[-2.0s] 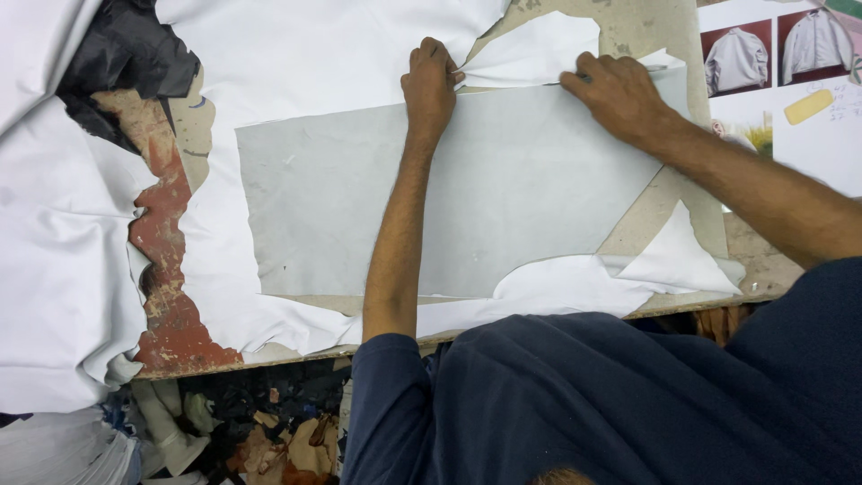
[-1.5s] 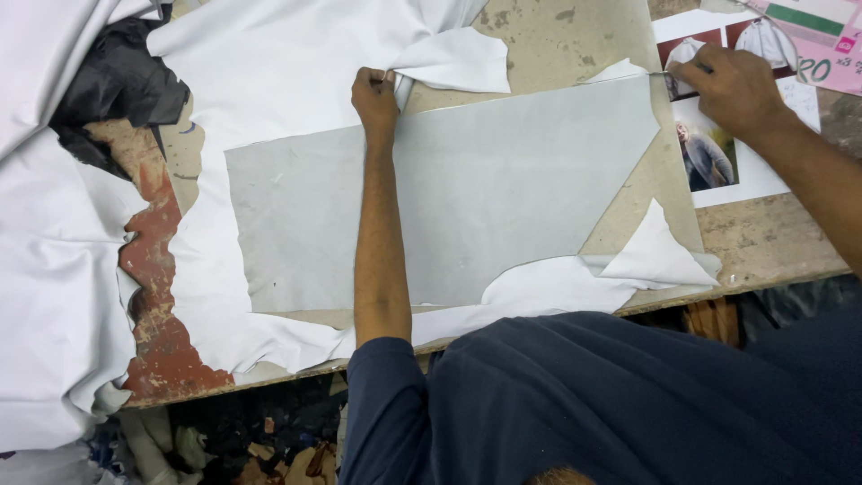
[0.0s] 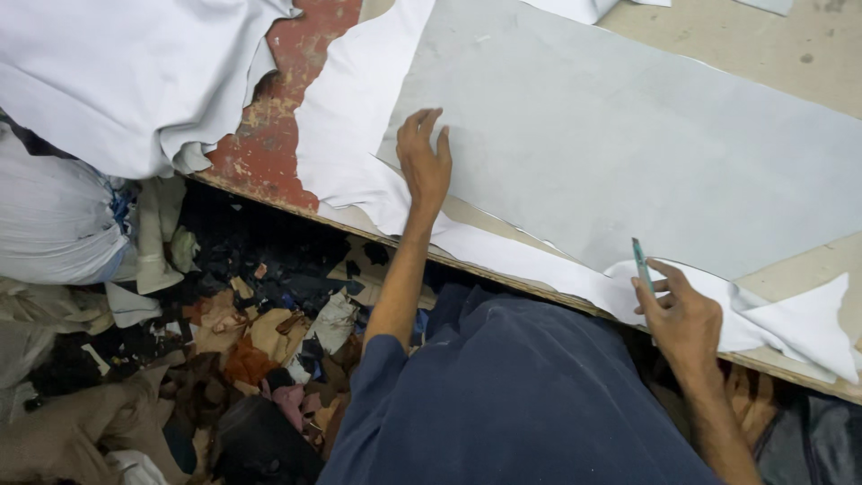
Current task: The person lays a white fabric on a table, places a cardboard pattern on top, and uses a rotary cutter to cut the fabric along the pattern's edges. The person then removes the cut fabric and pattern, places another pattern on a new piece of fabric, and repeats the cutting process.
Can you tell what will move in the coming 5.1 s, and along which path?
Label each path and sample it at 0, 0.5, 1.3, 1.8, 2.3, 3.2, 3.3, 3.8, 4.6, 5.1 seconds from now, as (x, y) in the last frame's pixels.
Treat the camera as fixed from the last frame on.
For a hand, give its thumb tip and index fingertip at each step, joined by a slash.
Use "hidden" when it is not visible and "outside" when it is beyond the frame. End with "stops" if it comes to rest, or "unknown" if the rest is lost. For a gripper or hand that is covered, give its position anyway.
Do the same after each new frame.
grey-white fabric panel: (613, 141) (613, 141) (613, 141) (613, 141) (613, 141) (614, 160) (641, 175) (647, 174) (709, 193) (766, 173)
teal utility knife: (642, 267) (449, 184) (464, 14) (423, 119) (392, 213) (726, 384) (754, 374) (827, 356) outside outside
right hand: (635, 283)/(652, 260) (451, 197)/(467, 178) (463, 33)/(476, 8) (418, 134)/(433, 115) (385, 220)/(405, 198) (718, 366)/(750, 357) (748, 357)/(782, 346) (823, 341)/(855, 338) outside (855, 367)/outside

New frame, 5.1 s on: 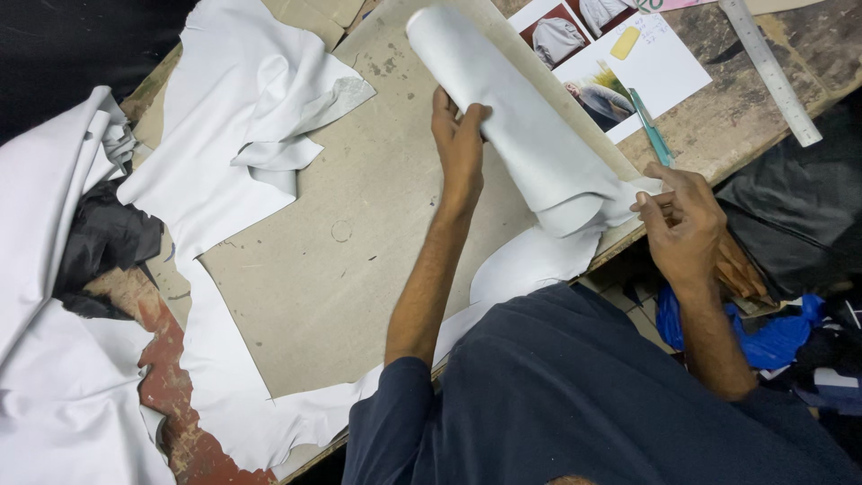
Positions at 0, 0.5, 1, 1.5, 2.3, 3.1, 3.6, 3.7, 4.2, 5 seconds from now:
grey-white fabric panel: (512, 124) (490, 189) (621, 323) (724, 392) (817, 184) (817, 184) (817, 184) (817, 184) (817, 184) hidden
teal utility knife: (651, 128) (651, 128) (651, 128) (651, 128) (651, 128) (651, 128) (651, 128) (651, 128) (651, 128) (296, 214)
white fabric scrap strip: (451, 327) (451, 327) (451, 327) (451, 327) (451, 327) (434, 330) (395, 360) (303, 356) (276, 372) (281, 375)
left hand: (482, 113)/(459, 81) (459, 180)/(460, 99) (595, 334)/(652, 279) (573, 362)/(582, 342) (590, 328)/(577, 316) (542, 337)/(528, 318) (374, 377)/(348, 359) (282, 394)/(258, 386) (218, 327)/(187, 321) (214, 288)/(214, 298)
right hand: (642, 197)/(651, 167) (602, 259)/(618, 216) (637, 381)/(632, 333) (734, 385)/(772, 372) (747, 242)/(777, 216) (589, 217)/(589, 201) (398, 328)/(391, 324) (376, 325)/(360, 313) (553, 158)/(546, 135) (331, 205)/(326, 201)

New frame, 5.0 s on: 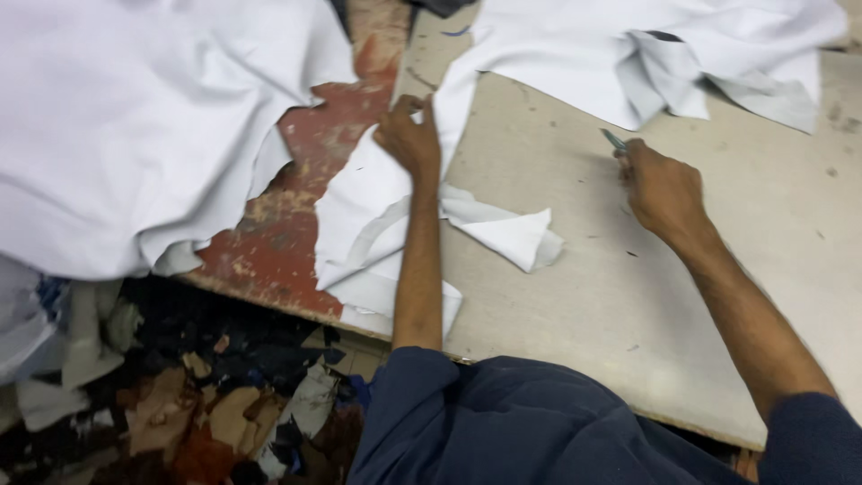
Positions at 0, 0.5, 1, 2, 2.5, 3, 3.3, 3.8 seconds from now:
teal utility knife: (616, 141) (469, 81) (644, 167) (733, 221) stops
white fabric scrap strip: (397, 229) (392, 229) (412, 256) (438, 265) (579, 231) (797, 122) outside hidden
irregular white fabric piece: (646, 51) (646, 51) (646, 51) (646, 51) (646, 51) (646, 51) (657, 19) (694, 157)
left hand: (430, 98)/(419, 104) (433, 102)/(426, 103) (415, 282)/(400, 218) (383, 294)/(385, 249) (592, 298)/(601, 253) (473, 85)/(456, 73) (494, 53)/(479, 51) (437, 141)/(433, 149)
right hand: (641, 167)/(635, 157) (489, 99)/(495, 90) (657, 181)/(659, 177) (538, 294)/(562, 247) (583, 246)/(622, 210) unknown

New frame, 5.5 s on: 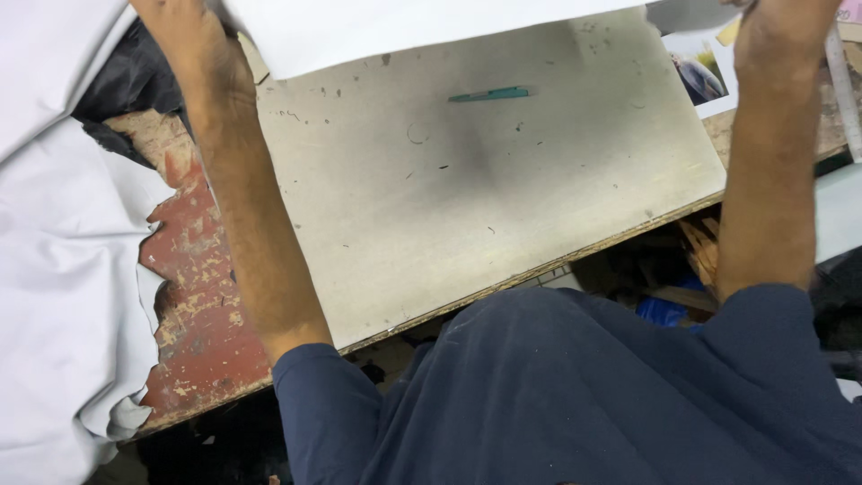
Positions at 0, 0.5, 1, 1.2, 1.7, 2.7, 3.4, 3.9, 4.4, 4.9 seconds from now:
irregular white fabric piece: hidden (441, 169) (448, 192) (454, 195) (441, 189) (444, 184) (430, 185) (458, 167) stops

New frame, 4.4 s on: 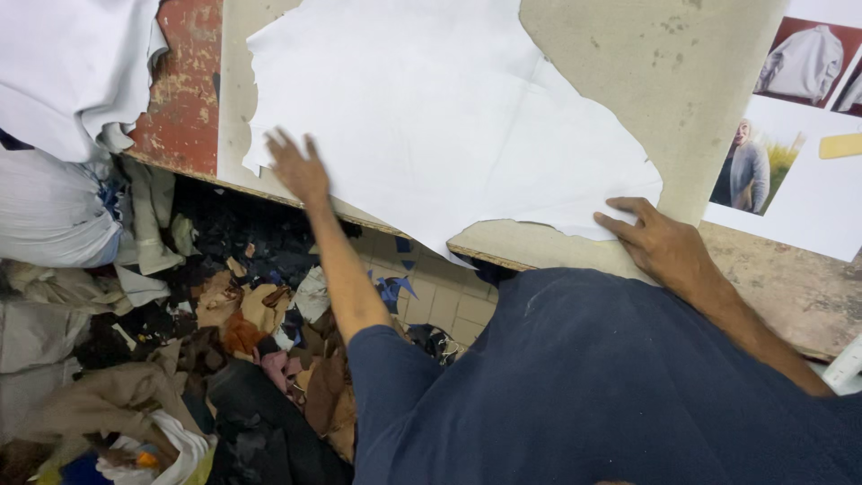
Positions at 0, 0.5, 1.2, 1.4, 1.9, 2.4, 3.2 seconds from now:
long steel ruler: (846, 366) (846, 366) outside outside outside outside outside
left hand: (306, 126)/(269, 118) (404, 117)/(355, 100) (661, 275)/(687, 264) (660, 274)/(684, 262) (653, 273)/(675, 263) outside/(858, 11) outside
right hand: (620, 243)/(598, 219) (648, 239)/(640, 227) outside outside outside outside outside

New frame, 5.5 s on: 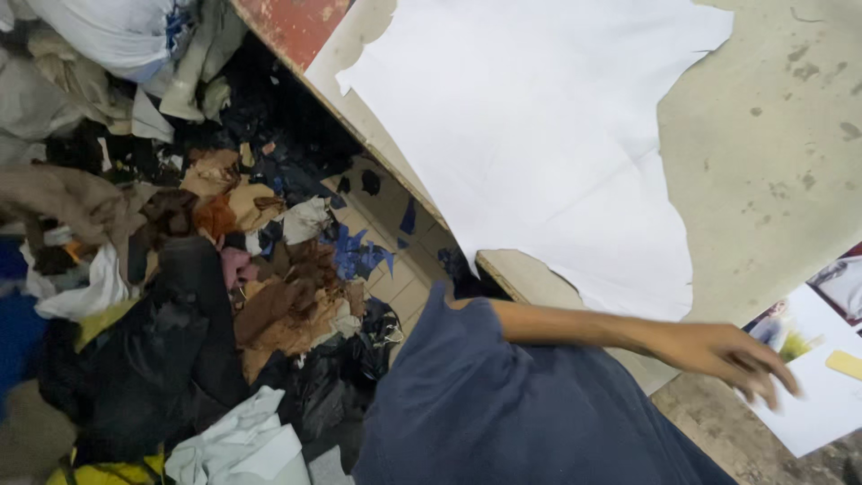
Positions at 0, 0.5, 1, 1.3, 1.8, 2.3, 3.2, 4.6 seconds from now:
irregular white fabric piece: (545, 135) (519, 153) (528, 102) stops
brown and multicolored cardboard pattern: hidden hidden (790, 321) (526, 185) (496, 142) (488, 142) (502, 157) (490, 153)
left hand: (757, 390)/(790, 386) (482, 263)/(490, 253) (495, 261)/(501, 217) (468, 153)/(462, 122) (372, 103)/(367, 91) (370, 101)/(364, 91) (397, 107)/(384, 82) (372, 85)/(361, 81)

